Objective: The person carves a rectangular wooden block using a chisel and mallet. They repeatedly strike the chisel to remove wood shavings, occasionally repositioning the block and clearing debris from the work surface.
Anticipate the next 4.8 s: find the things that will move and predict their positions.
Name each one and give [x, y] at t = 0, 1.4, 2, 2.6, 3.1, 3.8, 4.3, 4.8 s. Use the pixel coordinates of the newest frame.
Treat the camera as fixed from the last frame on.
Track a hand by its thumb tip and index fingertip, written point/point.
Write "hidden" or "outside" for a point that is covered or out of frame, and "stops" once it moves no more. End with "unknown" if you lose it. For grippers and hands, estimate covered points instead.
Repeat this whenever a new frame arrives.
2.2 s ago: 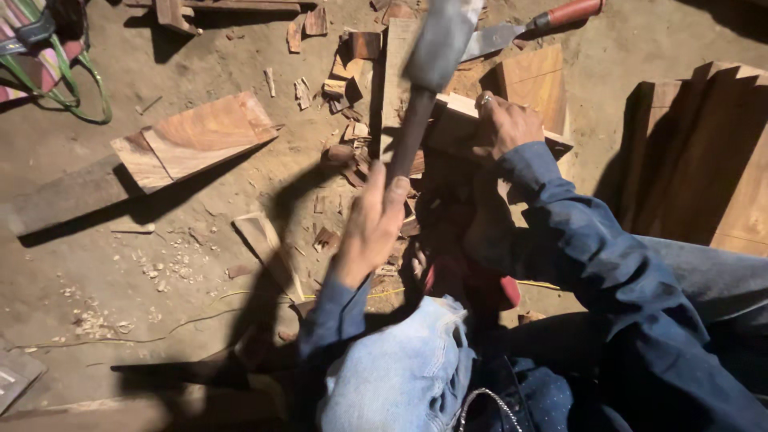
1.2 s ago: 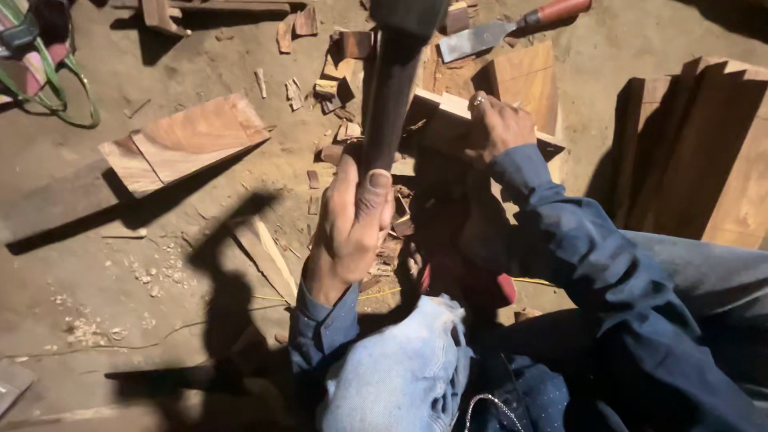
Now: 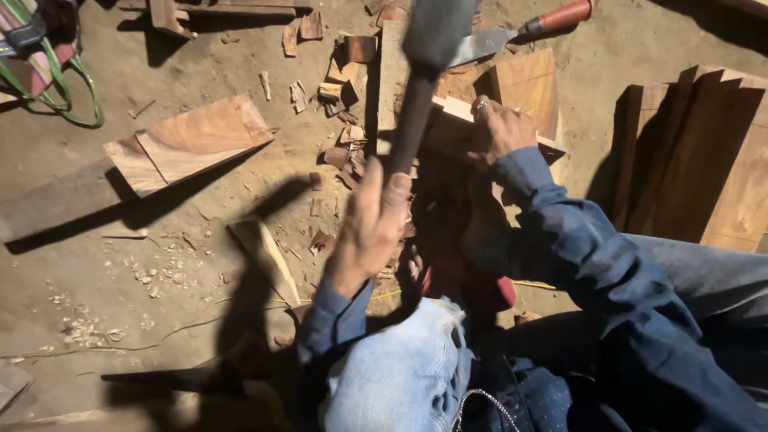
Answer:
adze with steel head and dark wooden handle: [418, 96] [396, 96] [400, 81] [384, 129] [356, 233] [370, 230] [351, 203] [395, 151]
rectangular wooden block with notched ends: [482, 132] [481, 131] [482, 127] [471, 118] [491, 122] [472, 125] [478, 125] [479, 131]
left hand: [400, 177]/[406, 179] [384, 180]/[390, 175] [381, 185]/[382, 187] [375, 199]/[371, 198] [348, 283]/[327, 265] [382, 281]/[368, 275] [358, 263]/[362, 265] [396, 196]/[402, 203]
right hand: [469, 155]/[483, 99] [469, 153]/[481, 99] [473, 149]/[482, 99] [465, 136]/[474, 82] [424, 118]/[443, 59] [469, 85]/[466, 68] [486, 124]/[470, 80] [465, 156]/[469, 92]

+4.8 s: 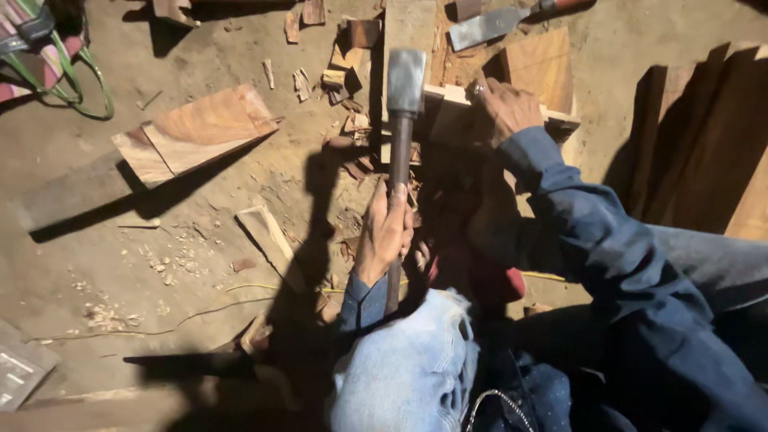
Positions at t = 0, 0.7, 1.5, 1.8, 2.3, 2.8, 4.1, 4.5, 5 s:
adze with steel head and dark wooden handle: [402, 138] [387, 114] [403, 126] [413, 136] [416, 140] [417, 145] hidden hidden hidden
rectangular wooden block with notched ends: [490, 116] [489, 121] [491, 118] [494, 121] [493, 120] [493, 120] [469, 109] [435, 140] [431, 137]
left hand: [402, 184]/[409, 191] [386, 187]/[400, 189] [399, 179]/[408, 191] [406, 185]/[416, 191] [410, 182]/[419, 190] [412, 189]/[418, 196] [414, 226]/[388, 201] [415, 196]/[391, 178] [412, 205]/[404, 199]
right hand: [475, 143]/[480, 76] [479, 146]/[483, 78] [489, 137]/[482, 79] [484, 138]/[481, 76] [476, 144]/[481, 72] [482, 138]/[480, 75] [507, 46]/[466, 39] [491, 58]/[454, 42] [478, 31]/[476, 41]

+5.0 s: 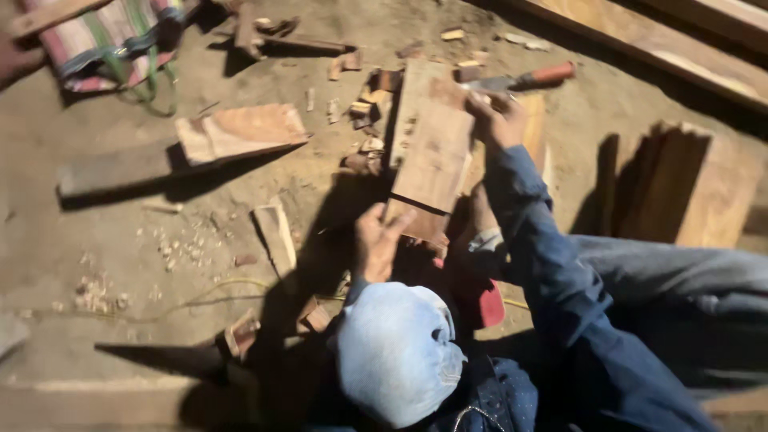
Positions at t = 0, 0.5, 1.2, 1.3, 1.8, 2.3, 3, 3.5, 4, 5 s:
adze with steel head and dark wooden handle: hidden hidden hidden [360, 222] [360, 222] [360, 222] [372, 239] [400, 142] [411, 131] [424, 142]
rectangular wooden block with notched ends: [432, 162] [431, 168] [437, 134] [450, 95] [487, 126] [474, 156] [481, 167] [479, 166] [483, 174] [487, 176]
left hand: [410, 213]/[404, 210] [398, 222]/[402, 210] [408, 209]/[395, 206] [412, 198]/[416, 178] [416, 167]/[407, 145] [427, 194]/[423, 168] [379, 286]/[364, 278] [396, 206]/[397, 216] [409, 193]/[409, 193] [418, 193]/[418, 195]
right hand: [475, 90]/[473, 97] [485, 94]/[481, 102] [481, 93]/[477, 76] [477, 84]/[479, 60] [486, 114]/[495, 107] [471, 148]/[469, 140] [482, 163]/[479, 141] [474, 181]/[485, 144] [479, 190]/[489, 156] [480, 189]/[488, 155]

